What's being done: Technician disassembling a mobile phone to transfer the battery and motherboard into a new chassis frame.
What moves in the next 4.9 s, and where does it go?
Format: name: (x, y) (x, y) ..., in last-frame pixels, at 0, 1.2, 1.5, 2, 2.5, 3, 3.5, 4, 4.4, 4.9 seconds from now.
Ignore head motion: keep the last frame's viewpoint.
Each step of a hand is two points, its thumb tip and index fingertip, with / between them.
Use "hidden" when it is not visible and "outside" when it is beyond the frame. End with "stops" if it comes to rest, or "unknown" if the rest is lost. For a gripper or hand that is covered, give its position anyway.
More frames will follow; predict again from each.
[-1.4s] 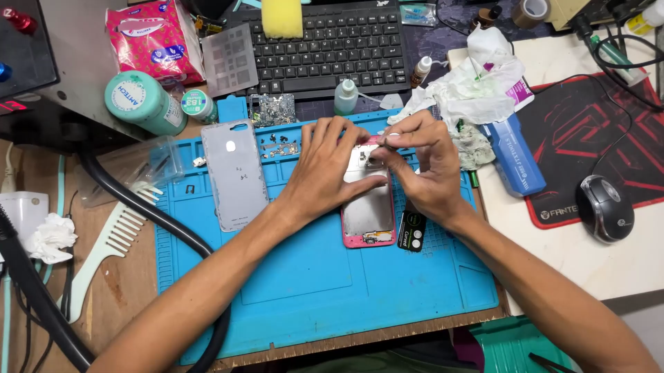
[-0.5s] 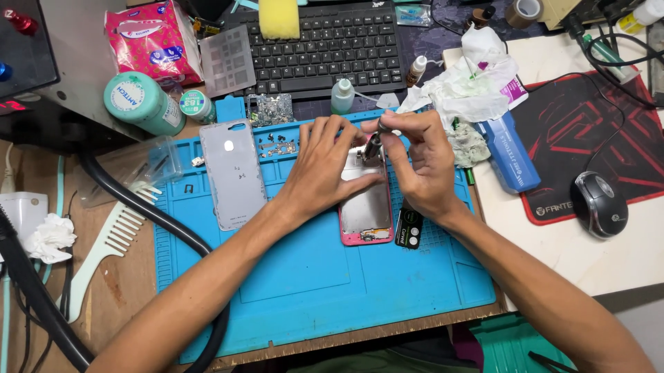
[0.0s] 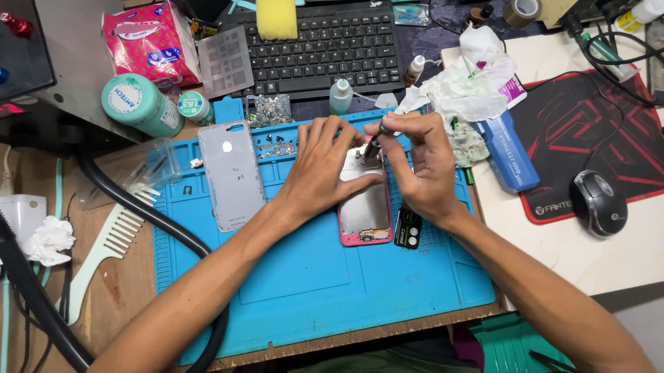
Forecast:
black precision screwdriver: (376, 141) (373, 139) (375, 138) (377, 135) (391, 128) (394, 123) (319, 122) (280, 132) (355, 118) (390, 117)
left hand: (379, 178)/(362, 145) (379, 177)/(362, 146) (381, 178)/(362, 146) (379, 177)/(358, 151) (380, 176)/(359, 150) (362, 153)/(356, 151) (296, 156)/(292, 159) (236, 178)/(235, 172) (286, 172)/(279, 155) (381, 173)/(357, 133)
right hand: (382, 140)/(389, 127) (371, 150)/(384, 120) (377, 147)/(388, 117) (378, 148)/(392, 115) (388, 141)/(413, 102) (382, 138)/(420, 93) (310, 138)/(309, 112) (273, 144)/(272, 120) (347, 130)/(353, 105) (381, 129)/(412, 91)

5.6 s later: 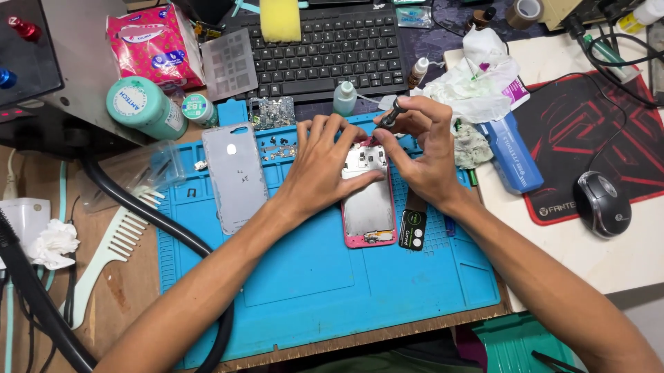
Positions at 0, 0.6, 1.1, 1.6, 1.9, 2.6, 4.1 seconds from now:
black precision screwdriver: (389, 120) (386, 125) (384, 118) (383, 120) (379, 123) (384, 116) (290, 131)
left hand: (379, 175)/(363, 141) (381, 174)/(364, 140) (381, 173)/(363, 140) (381, 172)/(364, 140) (378, 170)/(361, 141) (376, 164)/(363, 141) (240, 178)/(238, 178)
right hand: (379, 132)/(405, 97) (384, 125)/(398, 111) (378, 121)/(393, 104) (379, 123)/(392, 103) (373, 131)/(389, 103) (380, 134)/(397, 89) (281, 150)/(280, 119)

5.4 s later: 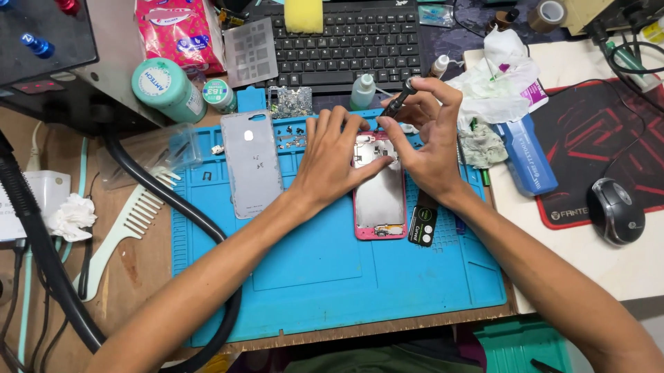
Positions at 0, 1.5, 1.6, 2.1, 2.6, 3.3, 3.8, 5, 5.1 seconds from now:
black precision screwdriver: (396, 104) (388, 110) (390, 107) (392, 107) (398, 96) (369, 99) (321, 117) (393, 117) (394, 115)
left hand: (388, 160)/(367, 131) (389, 154)/(369, 133) (386, 154)/(370, 131) (384, 149)/(370, 133) (384, 149)/(369, 131) (349, 132)/(344, 134) (257, 162)/(257, 161) (388, 166)/(370, 133) (388, 164)/(372, 132)
right hand: (383, 120)/(419, 79) (393, 104)/(400, 90) (385, 110)/(402, 93) (386, 114)/(402, 96) (390, 112)/(419, 66) (358, 115)/(365, 85) (308, 135)/(312, 105) (382, 133)/(409, 92) (383, 131)/(412, 90)

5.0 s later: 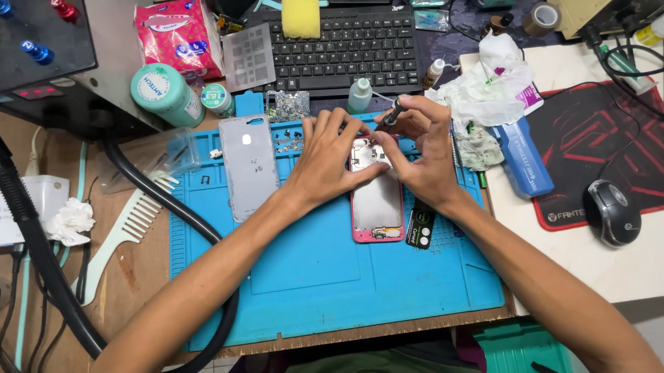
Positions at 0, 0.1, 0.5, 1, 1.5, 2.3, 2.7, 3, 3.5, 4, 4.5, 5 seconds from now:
black precision screwdriver: (389, 120) (390, 118) (390, 123) (379, 125) (387, 121) (381, 121) (383, 121) (382, 122) (386, 129) (394, 110) (386, 112) (325, 125)
left hand: (385, 168)/(367, 136) (385, 167)/(369, 135) (385, 166)/(369, 135) (357, 157)/(376, 130) (343, 156)/(358, 111) (341, 151)/(357, 109) (332, 145)/(361, 135) (339, 155)/(368, 104) (331, 145)/(351, 147) (346, 140)/(366, 124) (361, 141)/(355, 144) (269, 162)/(267, 162)
right hand: (378, 135)/(405, 95) (380, 134)/(408, 93) (382, 135)/(406, 112) (388, 124)/(384, 110) (396, 114)/(400, 102) (384, 122)/(389, 105) (383, 124)/(394, 108) (388, 119)/(390, 110) (384, 124)/(398, 114) (387, 125)/(413, 84) (378, 125)/(401, 78) (321, 139)/(323, 107)

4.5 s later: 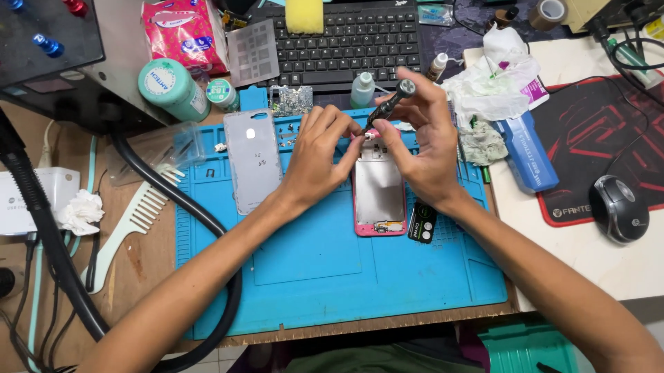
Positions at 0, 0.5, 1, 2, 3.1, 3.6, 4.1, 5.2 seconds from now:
black precision screwdriver: (387, 107) (327, 119) (357, 106) (377, 119) (370, 120) stops
left hand: (363, 136)/(356, 139) (272, 156)/(270, 157) (253, 150)/(260, 150) (339, 130)/(367, 122) (341, 131)/(365, 124) (340, 131)/(364, 127) (341, 131)/(368, 124) (339, 131)/(362, 128)
right hand: (379, 120)/(402, 72) (322, 133)/(324, 101) (351, 118)/(355, 87) (369, 133)/(391, 101) (366, 125)/(379, 114) (367, 119)/(380, 105) (372, 116)/(373, 103) (364, 119)/(376, 105)

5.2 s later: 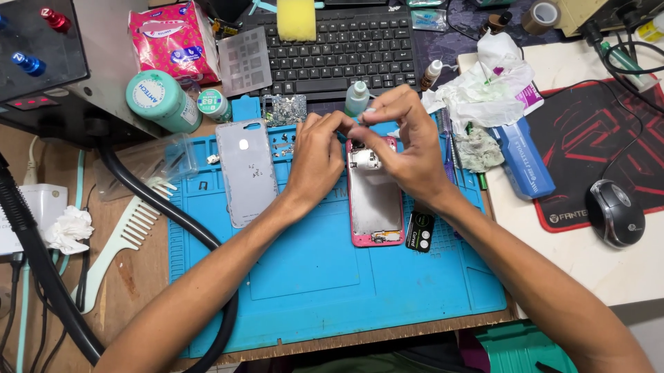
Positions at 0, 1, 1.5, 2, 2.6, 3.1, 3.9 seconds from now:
black precision screwdriver: (360, 127) (355, 133) (380, 114) (321, 136) (336, 129) (378, 135) (365, 143)
left hand: (333, 139)/(357, 136) (332, 139)/(355, 132) (339, 145)/(353, 144) (293, 164)/(293, 164) (242, 164)/(256, 155) (373, 186)/(357, 139) (375, 182)/(361, 138)
right hand: (359, 129)/(370, 115) (351, 146)/(361, 113) (375, 130)/(400, 89) (319, 149)/(344, 103) (334, 141)/(358, 106) (375, 148)/(407, 111) (366, 145)/(376, 131)

